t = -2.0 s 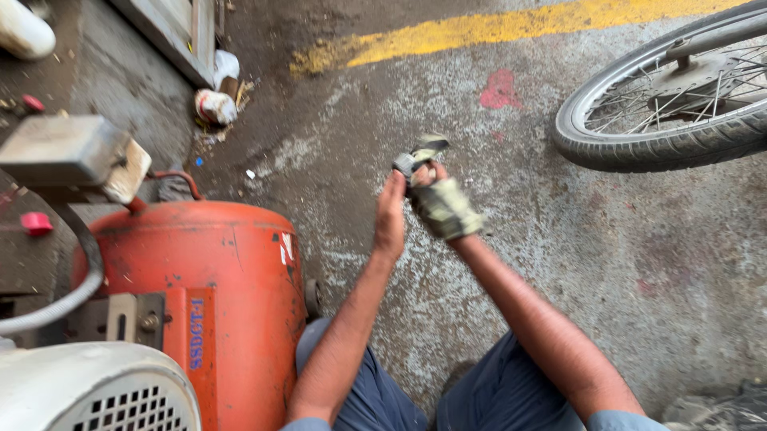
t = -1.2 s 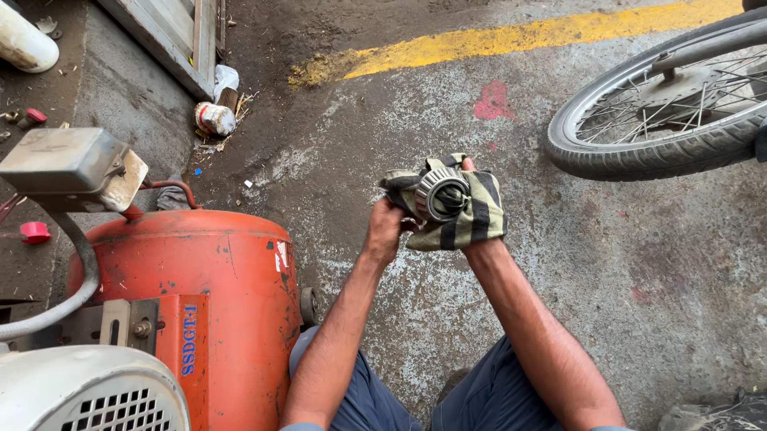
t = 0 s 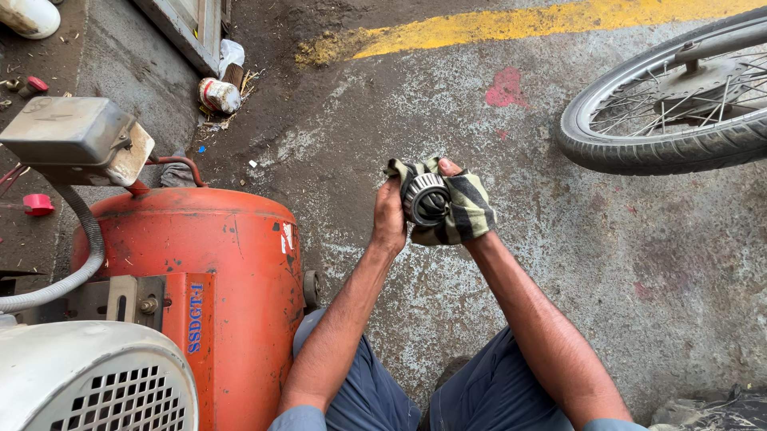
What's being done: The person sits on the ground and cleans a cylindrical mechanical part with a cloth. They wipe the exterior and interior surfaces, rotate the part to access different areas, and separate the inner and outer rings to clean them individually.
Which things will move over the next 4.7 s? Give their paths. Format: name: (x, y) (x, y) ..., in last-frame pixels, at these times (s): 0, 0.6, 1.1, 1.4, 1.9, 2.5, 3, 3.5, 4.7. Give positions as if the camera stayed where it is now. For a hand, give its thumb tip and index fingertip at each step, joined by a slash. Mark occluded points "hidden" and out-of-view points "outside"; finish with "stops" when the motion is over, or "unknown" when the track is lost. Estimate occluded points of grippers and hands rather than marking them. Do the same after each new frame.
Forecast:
steel tapered roller bearing: (427, 199) (421, 206) (412, 204) (380, 192) (391, 189) (429, 186) (422, 189) (405, 175) (409, 173)
green and black striped cloth: (453, 206) (455, 208) (449, 211) (442, 189) (428, 188) (455, 182) (445, 179) (436, 181) (442, 189)
left hand: (401, 173)/(420, 176) (407, 178)/(419, 175) (387, 173)/(407, 174) (347, 166)/(369, 159) (365, 170)/(386, 164) (412, 175)/(423, 172) (415, 179)/(414, 167) (396, 171)/(418, 172) (389, 172)/(410, 160)
right hand: (444, 161)/(430, 168) (432, 171)/(426, 171) (433, 163)/(423, 174) (429, 186)/(425, 180) (426, 188)/(432, 173) (466, 163)/(455, 156) (449, 157)/(436, 169) (439, 178)/(431, 159) (447, 170)/(436, 161)

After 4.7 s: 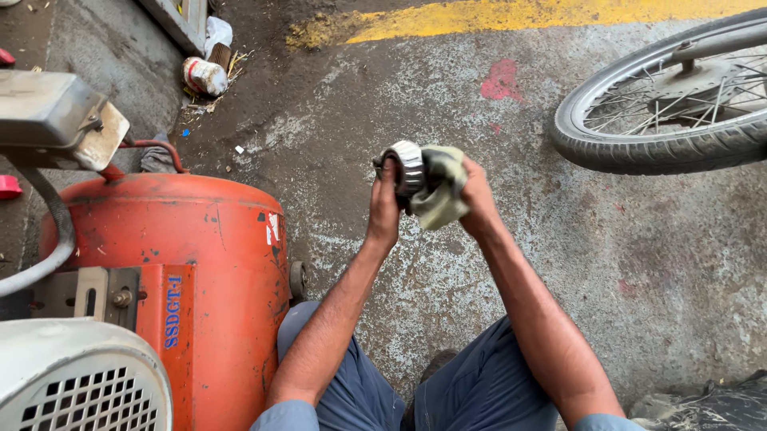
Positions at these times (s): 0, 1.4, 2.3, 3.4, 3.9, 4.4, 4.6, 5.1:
steel tapered roller bearing: (404, 169) (413, 178) (442, 184) (435, 191) (425, 191) (432, 190) stops
green and black striped cloth: (437, 186) (429, 190) (450, 195) (444, 194) (434, 194) (443, 204) stops
left hand: (383, 168)/(405, 156) (416, 177)/(406, 172) (457, 223)/(431, 149) (450, 212)/(432, 157) (412, 179)/(414, 171) (420, 182)/(423, 180) (425, 184)/(424, 165) (425, 183)/(424, 167)
right hand: (442, 167)/(432, 157) (438, 164)/(441, 169) (458, 160)/(440, 161) (451, 160)/(440, 165) (441, 159)/(434, 159) (450, 156)/(444, 157) (445, 160)/(440, 164) (454, 158)/(447, 162)

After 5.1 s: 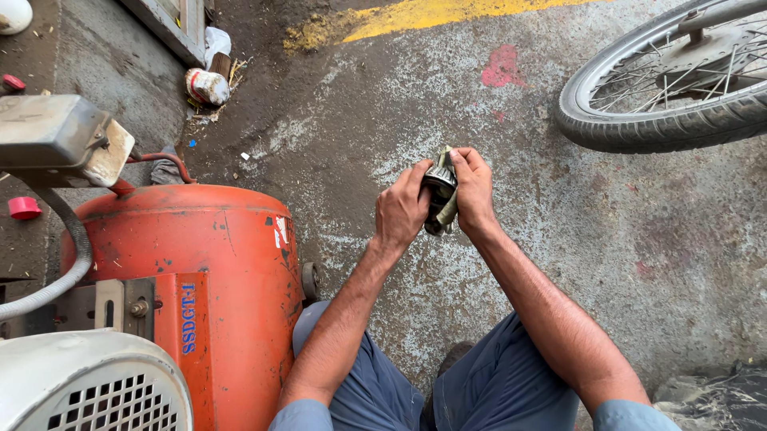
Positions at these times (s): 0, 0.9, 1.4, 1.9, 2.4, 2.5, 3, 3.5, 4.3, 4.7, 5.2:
steel tapered roller bearing: (439, 186) (459, 186) (461, 185) (410, 194) (398, 203) (392, 200) (391, 199) (392, 195) (386, 192) (407, 195) (393, 201)
green and black striped cloth: (442, 199) (443, 183) (432, 202) (406, 210) (404, 196) (398, 195) (401, 195) (395, 202) (389, 204) (405, 208) (396, 194)
left hand: (427, 180)/(426, 164) (421, 189)/(416, 147) (416, 177)/(421, 181) (383, 168)/(393, 177) (360, 168)/(376, 176) (352, 164)/(371, 172) (352, 163)/(366, 171) (363, 165)/(370, 171) (357, 168)/(367, 175) (390, 175)/(392, 179) (347, 162)/(367, 172)
right hand: (454, 153)/(448, 157) (479, 139)/(465, 143) (478, 142)/(465, 156) (421, 171)/(416, 175) (448, 169)/(429, 150) (426, 185)/(414, 157) (432, 182)/(420, 154) (412, 187)/(405, 173) (403, 193)/(397, 179) (423, 177)/(412, 175) (430, 161)/(417, 152)

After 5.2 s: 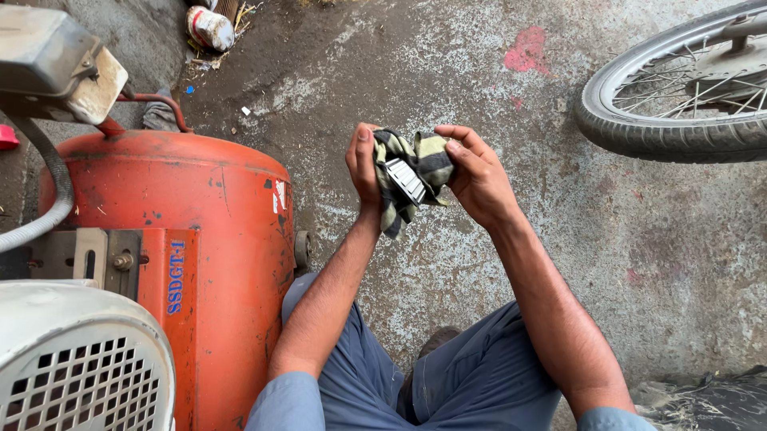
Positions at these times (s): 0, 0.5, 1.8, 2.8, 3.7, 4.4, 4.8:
steel tapered roller bearing: (405, 181) (394, 172) (395, 177) (398, 171) (401, 168) (409, 181) (395, 168)
green and black striped cloth: (410, 174) (395, 177) (401, 172) (394, 187) (396, 186) (408, 187) (390, 184)
left hand: (363, 132)/(381, 146) (354, 130)/(376, 146) (352, 127)/(388, 140) (362, 132)/(390, 147) (361, 128)/(386, 144) (373, 130)/(401, 145) (357, 127)/(382, 141)
right hand: (453, 143)/(439, 132) (409, 177)/(413, 157) (442, 147)/(438, 146) (416, 178)/(409, 176) (417, 179)/(412, 179) (438, 154)/(435, 151) (414, 178)/(416, 176)

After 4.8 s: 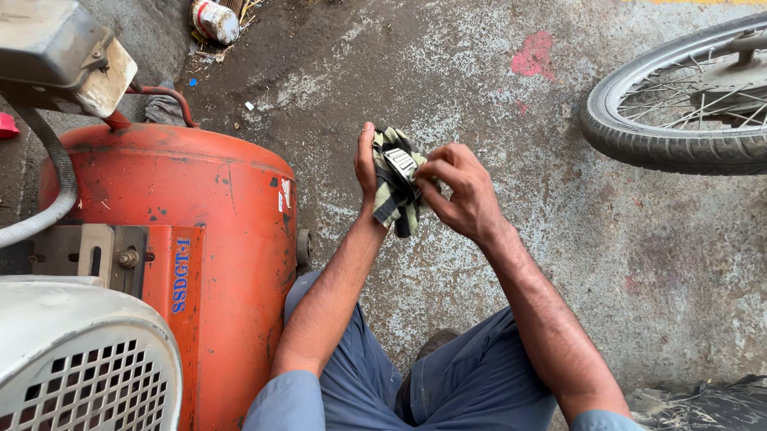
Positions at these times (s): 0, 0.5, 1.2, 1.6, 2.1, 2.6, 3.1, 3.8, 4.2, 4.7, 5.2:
steel tapered roller bearing: (401, 169) (404, 172) (397, 166) (402, 165) (406, 173) (409, 169) (409, 169) (413, 174) (419, 183) stops
green and black striped cloth: (397, 184) (400, 183) (394, 184) (397, 184) (402, 184) (403, 183) (402, 182) (408, 182) (412, 177) stops
left hand: (365, 126)/(389, 140) (363, 128)/(394, 143) (358, 129)/(383, 143) (363, 128)/(387, 144) (370, 130)/(405, 144) (378, 119)/(398, 136) (378, 122)/(393, 138) (382, 124)/(392, 146) (397, 130)/(404, 147) (403, 133)/(407, 149) (389, 133)/(409, 151)
right hand: (421, 179)/(423, 177) (429, 172)/(429, 170) (414, 185)/(415, 181) (421, 175)/(420, 175) (435, 175)/(433, 173) (430, 184)/(427, 181) (432, 186)/(429, 189) (439, 174)/(433, 176) stops

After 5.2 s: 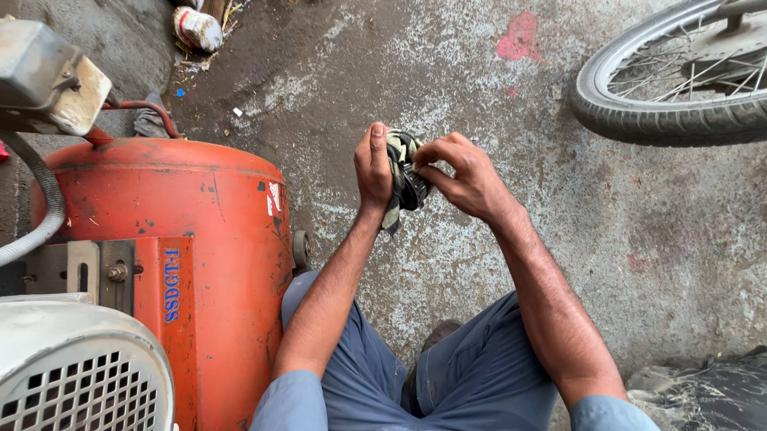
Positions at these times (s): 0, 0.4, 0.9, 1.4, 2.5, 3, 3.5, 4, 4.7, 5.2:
steel tapered roller bearing: (411, 181) (407, 176) (387, 174) (372, 163) (378, 163) (396, 158) (393, 156) (380, 161) (408, 148) (424, 166)
green and black striped cloth: (401, 172) (403, 173) (391, 179) (384, 168) (387, 173) (400, 181) (399, 180) (394, 179) (417, 182) (421, 186)
left hand: (373, 130)/(395, 146) (376, 127)/(387, 147) (346, 116)/(382, 129) (331, 121)/(368, 117) (344, 128)/(377, 126) (370, 140)/(396, 142) (367, 140)/(388, 138) (356, 127)/(394, 132) (388, 128)/(425, 150) (407, 138)/(439, 161)
right hand: (421, 169)/(420, 166) (415, 179)/(411, 176) (423, 156)/(424, 141) (421, 161)/(420, 164) (416, 162)/(423, 166) (408, 154)/(417, 151) (397, 172)/(414, 153) (429, 153)/(414, 148) (416, 164)/(427, 149) (428, 140)/(439, 145)

